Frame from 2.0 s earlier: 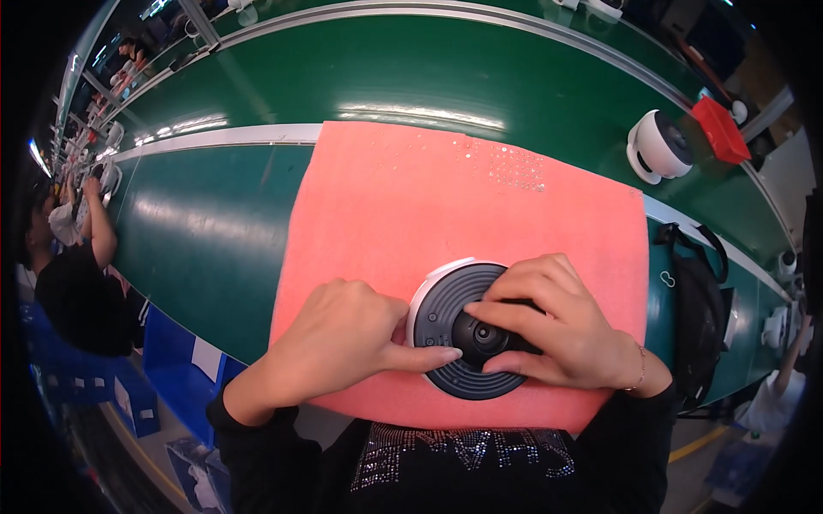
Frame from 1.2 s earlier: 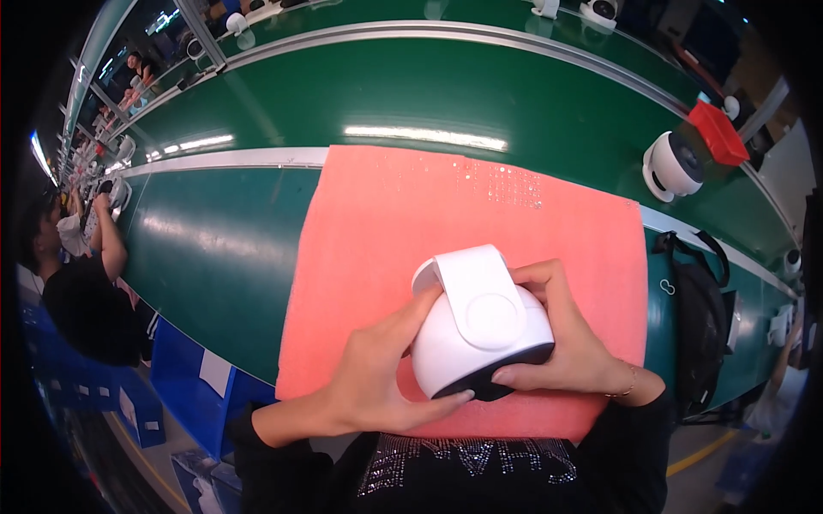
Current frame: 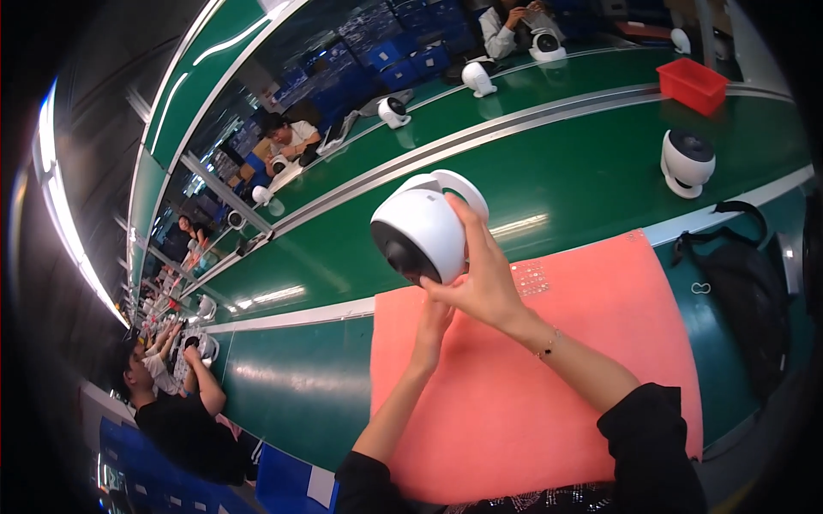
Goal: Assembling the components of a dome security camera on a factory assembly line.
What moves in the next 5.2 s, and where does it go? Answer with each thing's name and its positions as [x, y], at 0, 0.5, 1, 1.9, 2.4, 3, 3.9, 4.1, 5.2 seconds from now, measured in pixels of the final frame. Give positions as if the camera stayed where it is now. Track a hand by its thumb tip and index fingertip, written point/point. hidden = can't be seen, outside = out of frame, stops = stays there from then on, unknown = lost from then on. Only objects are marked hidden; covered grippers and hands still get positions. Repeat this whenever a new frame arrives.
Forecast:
white dome camera with black face: [424, 231] [544, 187] [643, 171] stops
left hand: [440, 297]/[444, 278] [496, 345]/[488, 310] [475, 331]/[457, 299] [478, 329]/[465, 304] [478, 331]/[465, 305] [481, 330]/[467, 304] [488, 326]/[473, 302] [490, 326]/[475, 302] [342, 357]/[357, 323]
right hand: [430, 281]/[454, 196] [544, 188]/[561, 199] [446, 336]/[449, 319] [453, 333]/[456, 326] [453, 334]/[457, 328] [455, 333]/[460, 327] [462, 329]/[466, 325] [464, 330]/[468, 325] [470, 328]/[465, 317]

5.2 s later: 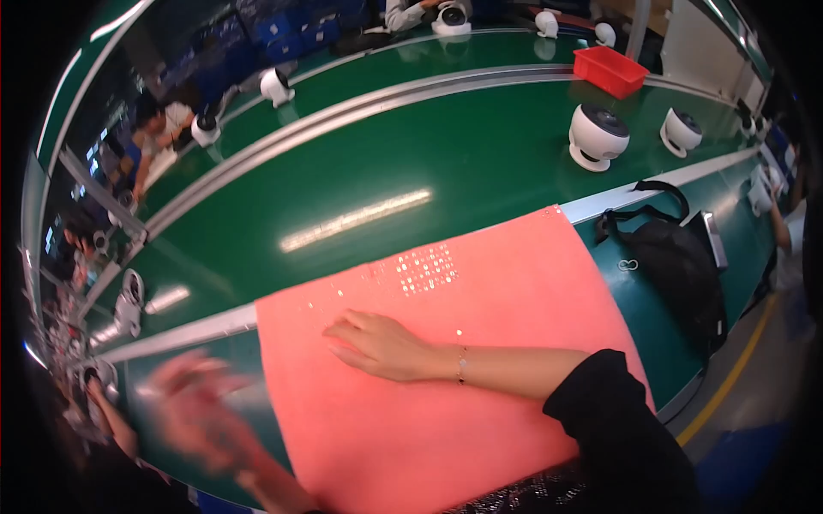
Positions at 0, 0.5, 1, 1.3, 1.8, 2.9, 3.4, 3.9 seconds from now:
right hand: [337, 352]/[329, 336] [345, 349]/[333, 332] [356, 351]/[343, 332] [369, 372]/[348, 356] [365, 369]/[342, 350] stops

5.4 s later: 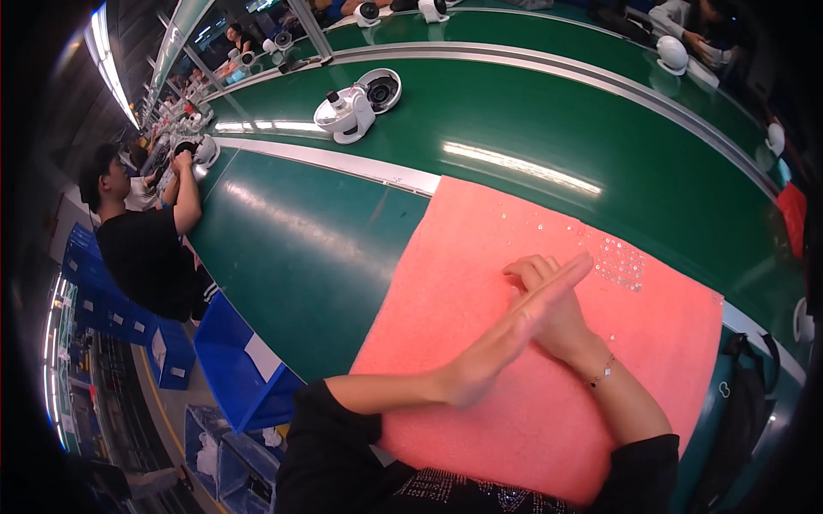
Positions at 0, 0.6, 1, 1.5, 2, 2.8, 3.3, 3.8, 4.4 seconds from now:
white dome camera with black face: [355, 108] [355, 108] [355, 108] [355, 108] [355, 108] [355, 108] [355, 108] [453, 111] [501, 127]
left hand: [536, 310]/[576, 257] [540, 322]/[554, 298] [532, 327]/[552, 307] [531, 305]/[546, 312] [522, 343]/[550, 273] unknown
right hand: [509, 308]/[512, 278] [504, 333]/[502, 328] [482, 365]/[496, 347] [476, 354]/[490, 334] [490, 335]/[484, 314] [490, 347]/[485, 327] [463, 366]/[482, 343] [466, 353]/[468, 336] [573, 263]/[575, 208]

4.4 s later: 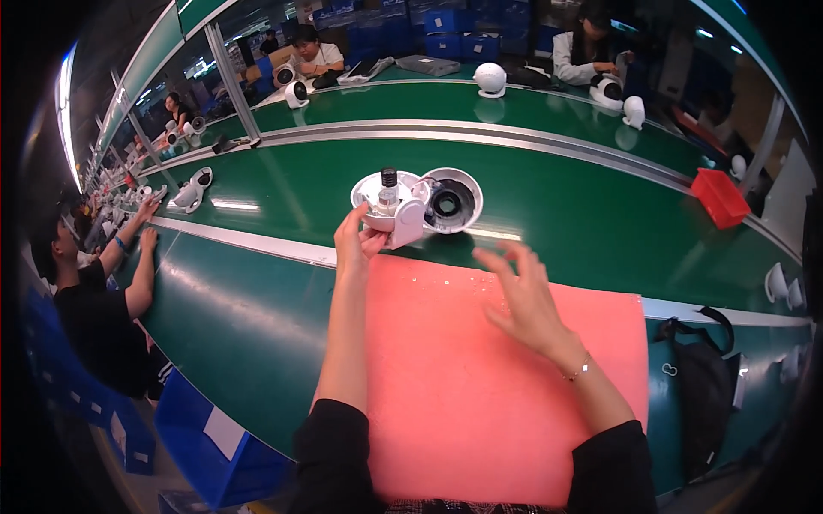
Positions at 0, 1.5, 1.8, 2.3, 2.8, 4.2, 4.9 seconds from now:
white dome camera with black face: [411, 206] [431, 422] [428, 424] [441, 424] [450, 424] [451, 455] [537, 233]
left hand: [360, 204]/[364, 207] [410, 455]/[433, 423] [435, 449]/[432, 394] [441, 437]/[389, 423] [444, 432]/[392, 424] [459, 415]/[433, 310] [395, 217]/[431, 204]
right hand: [487, 305]/[479, 261] [507, 430]/[507, 384] [499, 412]/[502, 380] [495, 373]/[520, 384] [477, 429]/[485, 387] [472, 391]/[496, 304] [461, 271]/[506, 202]

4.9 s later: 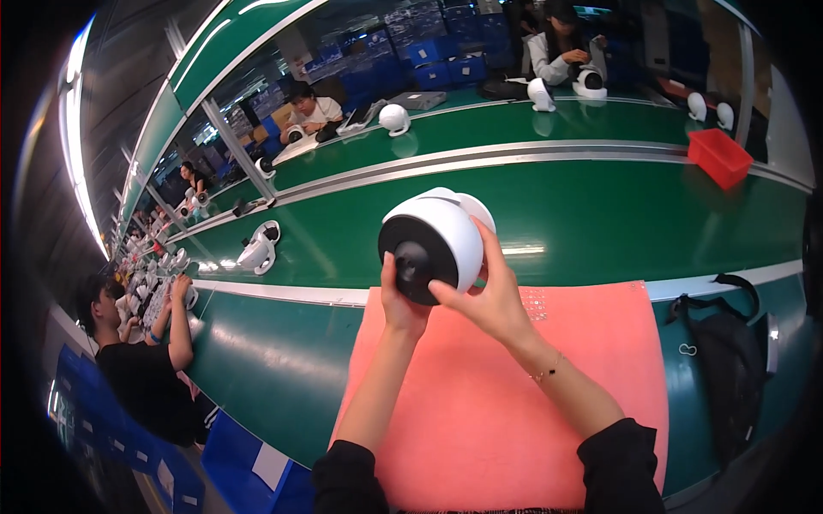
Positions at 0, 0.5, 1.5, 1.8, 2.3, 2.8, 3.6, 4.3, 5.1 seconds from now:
white dome camera with black face: [433, 247] [541, 223] [687, 228] stops
left hand: [380, 253]/[413, 236] [462, 294]/[475, 284] [469, 295]/[480, 304] [471, 296]/[482, 305] [477, 300]/[488, 311] [490, 307]/[495, 316] stops
right hand: [435, 289]/[472, 221] [542, 221]/[547, 233] [469, 298]/[477, 305] [472, 298]/[481, 305] [478, 303]/[486, 310] [485, 310]/[487, 313] stops

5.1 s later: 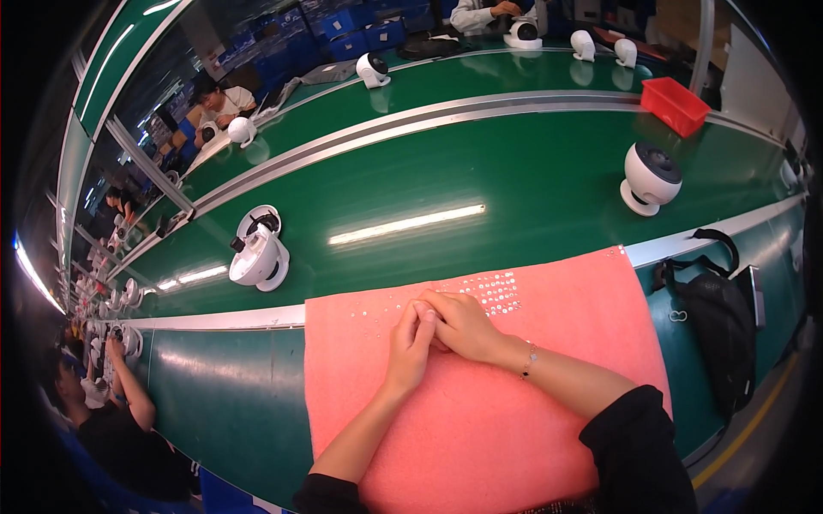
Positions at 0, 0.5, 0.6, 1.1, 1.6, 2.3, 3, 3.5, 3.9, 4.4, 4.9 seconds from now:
white dome camera with black face: [259, 249] [259, 249] [259, 249] [284, 243] [299, 232] [224, 368] [322, 439] [306, 441] [320, 434] [325, 426] [315, 422]
left hand: [427, 307]/[436, 317] [427, 309]/[438, 317] [428, 308]/[438, 318] [273, 255]/[278, 260] [263, 247]/[278, 248] [276, 247]/[300, 241] [343, 391]/[363, 381] [404, 480]/[360, 417] [376, 504]/[399, 458] [400, 476]/[373, 432] [389, 460]/[360, 460]
right hand: [425, 315]/[423, 309] [426, 313]/[425, 311] [426, 312]/[425, 310] [418, 318]/[430, 320] [434, 310]/[425, 284] [508, 330]/[497, 316] [447, 424]/[438, 373] [418, 438]/[422, 398] [415, 436]/[425, 395] [410, 429]/[422, 399] [399, 381]/[441, 375]

